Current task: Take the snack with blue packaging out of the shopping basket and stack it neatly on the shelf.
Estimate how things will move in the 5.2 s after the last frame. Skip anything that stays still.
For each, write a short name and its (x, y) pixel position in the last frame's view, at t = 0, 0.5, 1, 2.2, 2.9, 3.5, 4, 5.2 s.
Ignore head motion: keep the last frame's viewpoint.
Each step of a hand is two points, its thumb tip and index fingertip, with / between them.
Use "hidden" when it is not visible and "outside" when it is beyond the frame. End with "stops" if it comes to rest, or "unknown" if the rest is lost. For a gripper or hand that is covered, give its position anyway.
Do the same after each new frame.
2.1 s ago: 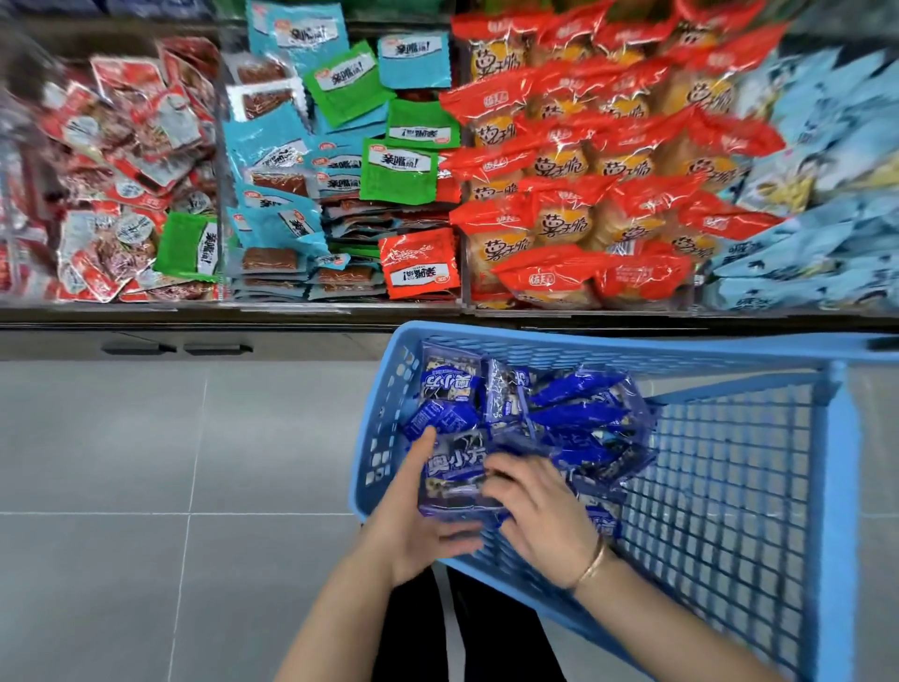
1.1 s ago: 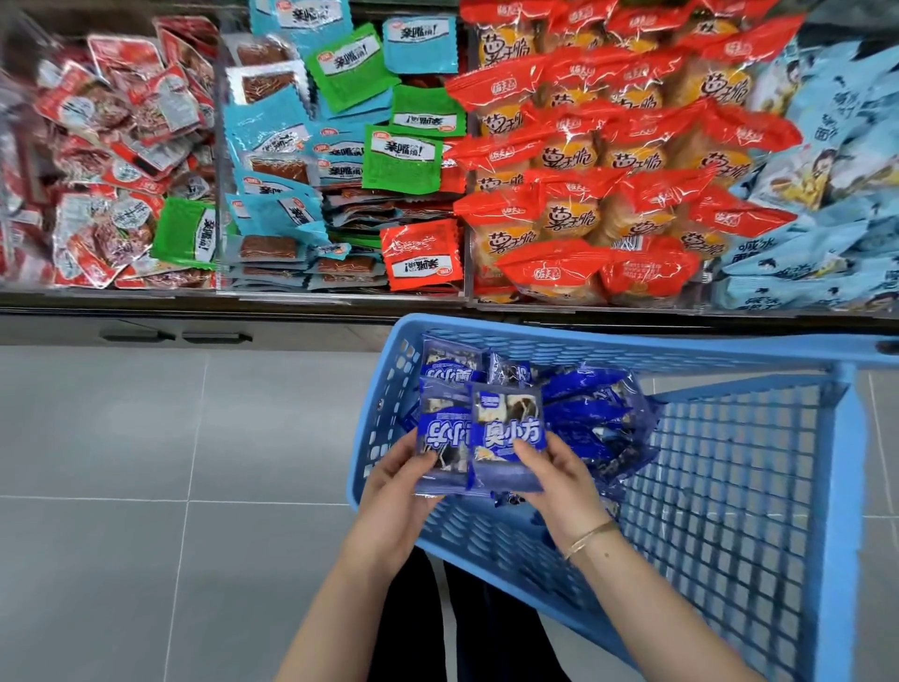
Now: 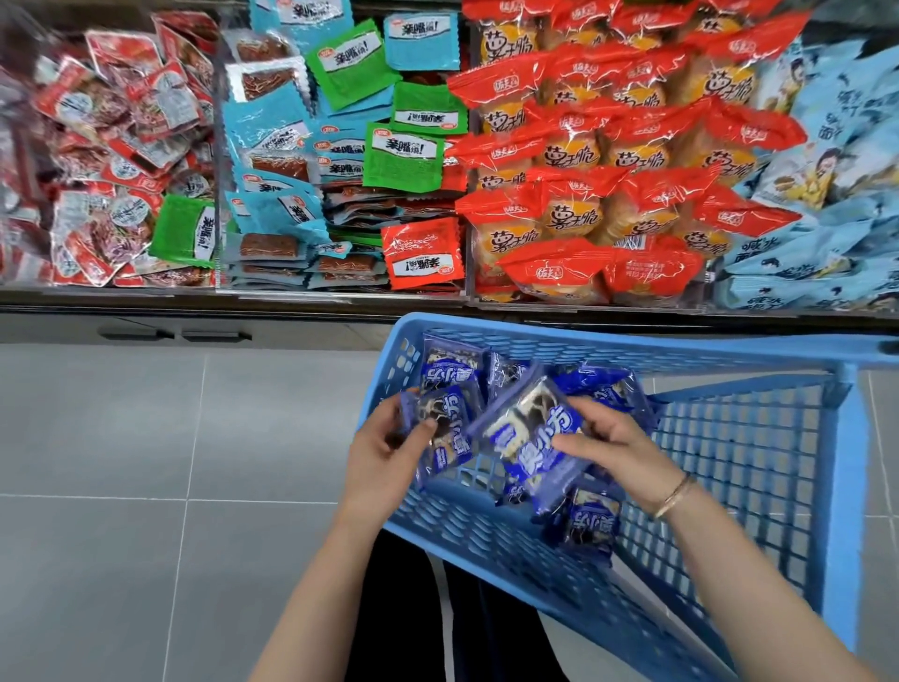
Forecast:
bunch of blue snack packets: (531, 436) (487, 442) (366, 458) (366, 457) (261, 478) outside outside outside
small bunch of blue snack packets: (449, 366) (449, 366) (449, 366) (469, 424) (448, 399) outside outside outside
left hand: (428, 423)/(430, 395) (431, 373)/(468, 394) (369, 452)/(372, 431) (362, 464)/(372, 441) (251, 491)/(258, 463) outside outside outside
right hand: (547, 443)/(534, 404) (505, 430)/(497, 410) (464, 402)/(474, 384) (497, 427)/(509, 426) (474, 430)/(498, 371) (88, 350)/(33, 343) outside outside

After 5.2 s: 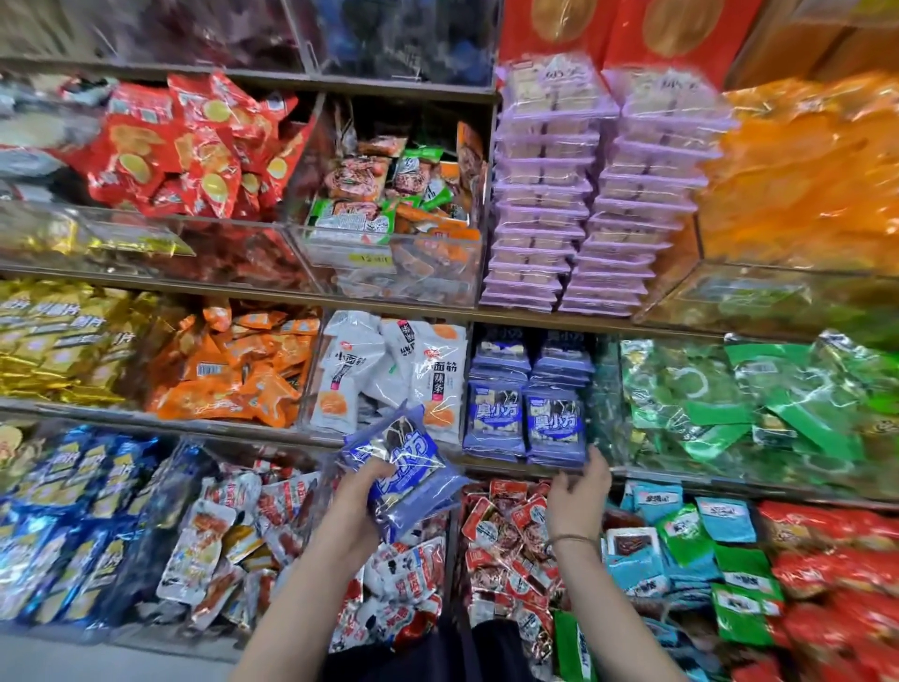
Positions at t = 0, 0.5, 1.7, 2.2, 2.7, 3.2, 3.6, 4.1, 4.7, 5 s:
bunch of blue snack packets: (403, 471) (406, 474) (379, 453) (399, 446) (511, 418) (562, 357) (565, 357) stops
left hand: (400, 470)/(410, 463) (399, 475)/(405, 459) (380, 458)/(360, 448) (404, 448)/(396, 436) (477, 407)/(446, 389) (468, 434)/(443, 400) (468, 431)/(444, 397) (472, 431)/(447, 385) outside/(424, 674) outside
right hand: (563, 473)/(590, 443) (534, 453)/(546, 415) (520, 360)/(518, 358) (524, 362)/(531, 361) (525, 437)/(533, 430) (582, 351)/(575, 358) (534, 391)/(556, 353) (534, 379)/(561, 338) outside outside

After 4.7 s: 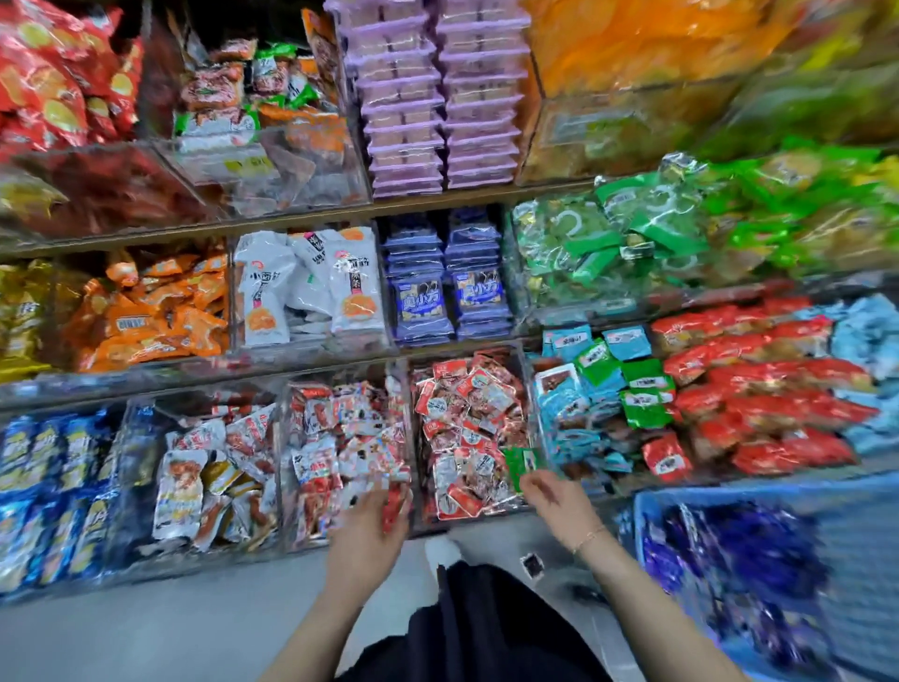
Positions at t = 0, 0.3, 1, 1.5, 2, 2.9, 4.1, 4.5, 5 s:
stack of blue snack packets: hidden hidden hidden (740, 607) (740, 607) (727, 595) (769, 579) (792, 579) (756, 603)
left hand: (402, 512)/(397, 509) (416, 671)/(413, 675) (642, 660)/(622, 638) (653, 576)/(638, 573) (637, 574)/(631, 575) (642, 572)/(636, 574) (725, 569)/(712, 554) (726, 595)/(710, 559) (716, 525)/(722, 555)
right hand: (520, 486)/(515, 489) (615, 659)/outside (838, 630)/(832, 630) (802, 603)/(775, 559) (784, 574)/(762, 550) (725, 605)/(738, 595) (806, 581)/(788, 564) (793, 593)/(782, 561) (765, 614)/(743, 580)

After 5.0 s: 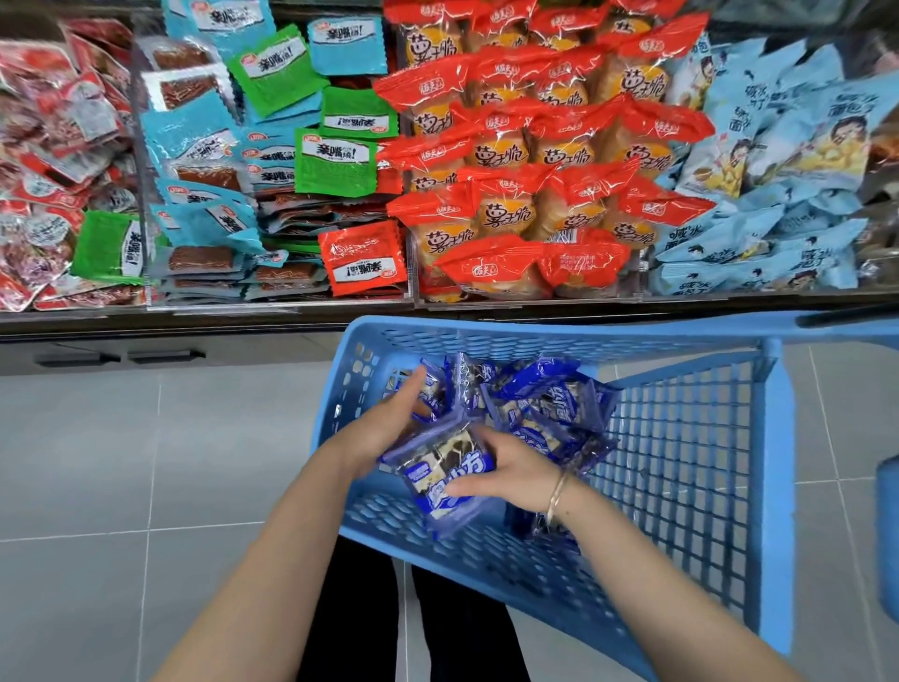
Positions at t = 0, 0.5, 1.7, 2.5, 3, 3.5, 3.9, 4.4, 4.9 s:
stack of blue snack packets: (441, 472) (378, 445) (319, 451) (360, 441) (361, 471) (285, 479) (284, 479) (127, 518) outside
blue snack packet: (419, 385) (419, 385) (419, 385) (419, 385) (419, 385) (426, 400) (420, 407) (477, 418) (185, 464)
left hand: (430, 370)/(441, 411) (387, 436)/(376, 425) (307, 448)/(326, 434) (346, 442)/(355, 415) (381, 490)/(355, 448) (297, 492)/(285, 460) (300, 489)/(282, 465) (121, 520)/(164, 480) outside
right hand: (447, 486)/(439, 443) (439, 399)/(404, 416) (383, 454)/(376, 437) (450, 466)/(420, 434) (408, 391)/(414, 378) (409, 415)/(411, 433) (416, 421)/(417, 433) (509, 427)/(500, 437) (228, 495)/(206, 503)

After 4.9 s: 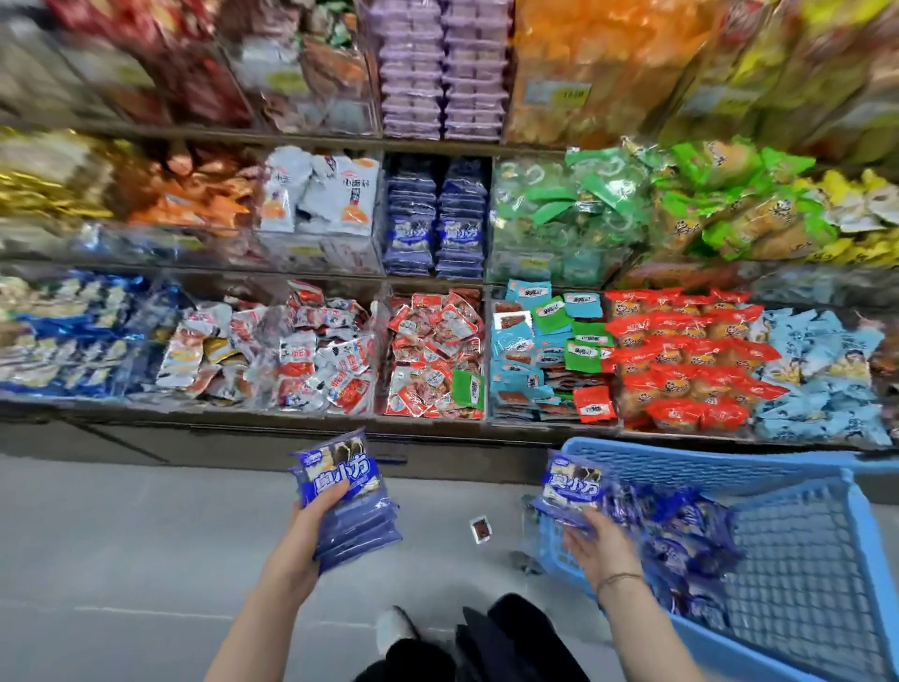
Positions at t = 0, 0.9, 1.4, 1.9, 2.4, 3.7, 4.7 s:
stack of blue snack packets: (344, 495) (344, 279) (329, 237) (347, 244) (363, 248) (366, 247) (338, 256)
blue snack packet: (573, 488) (446, 276) (410, 225) (402, 211) stops
left hand: (351, 487)/(345, 484) (348, 263)/(357, 279) (329, 219)/(339, 238) (345, 222)/(347, 240) (336, 208)/(342, 243) (342, 232)/(340, 231) (320, 236)/(323, 230)
right hand: (581, 510)/(577, 510) (459, 297)/(466, 289) (422, 242)/(423, 242) (401, 208)/(411, 218) (397, 225)/(396, 232) (403, 232)/(397, 238) (407, 192)/(406, 179)

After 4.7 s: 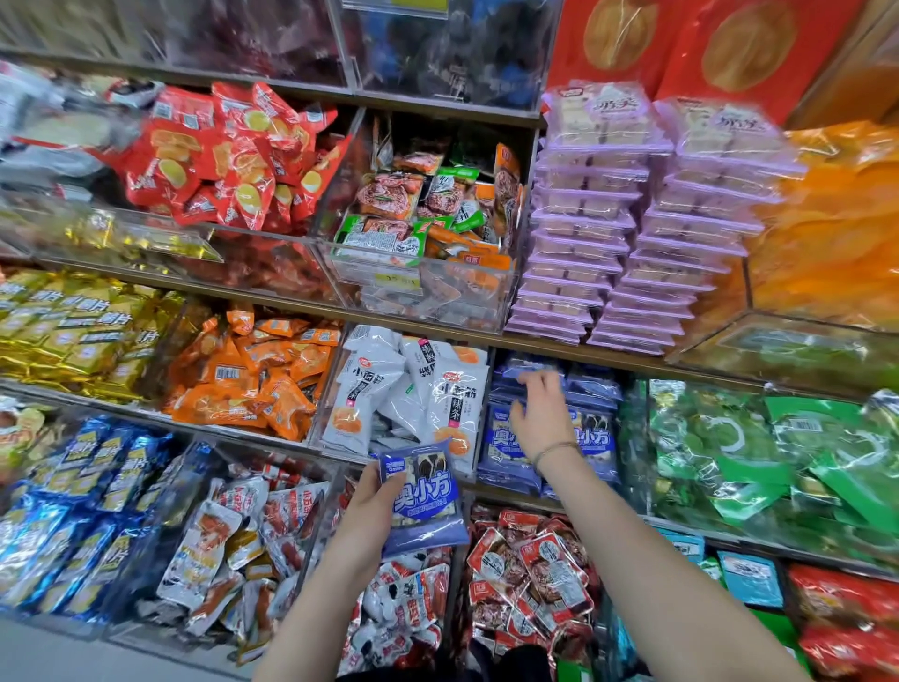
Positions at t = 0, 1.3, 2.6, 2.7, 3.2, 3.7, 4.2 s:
stack of blue snack packets: (421, 496) (587, 391) (596, 388) stops
left hand: (403, 474)/(406, 458) (484, 453)/(460, 415) (480, 459)/(462, 417) (481, 457)/(462, 416) (483, 455)/(461, 413) (445, 623)/(431, 599) outside
right hand: (520, 396)/(519, 374) (599, 404)/(595, 407) (508, 401)/(516, 362) (536, 415)/(550, 378) (566, 412)/(583, 374) (576, 578)/(566, 590) outside

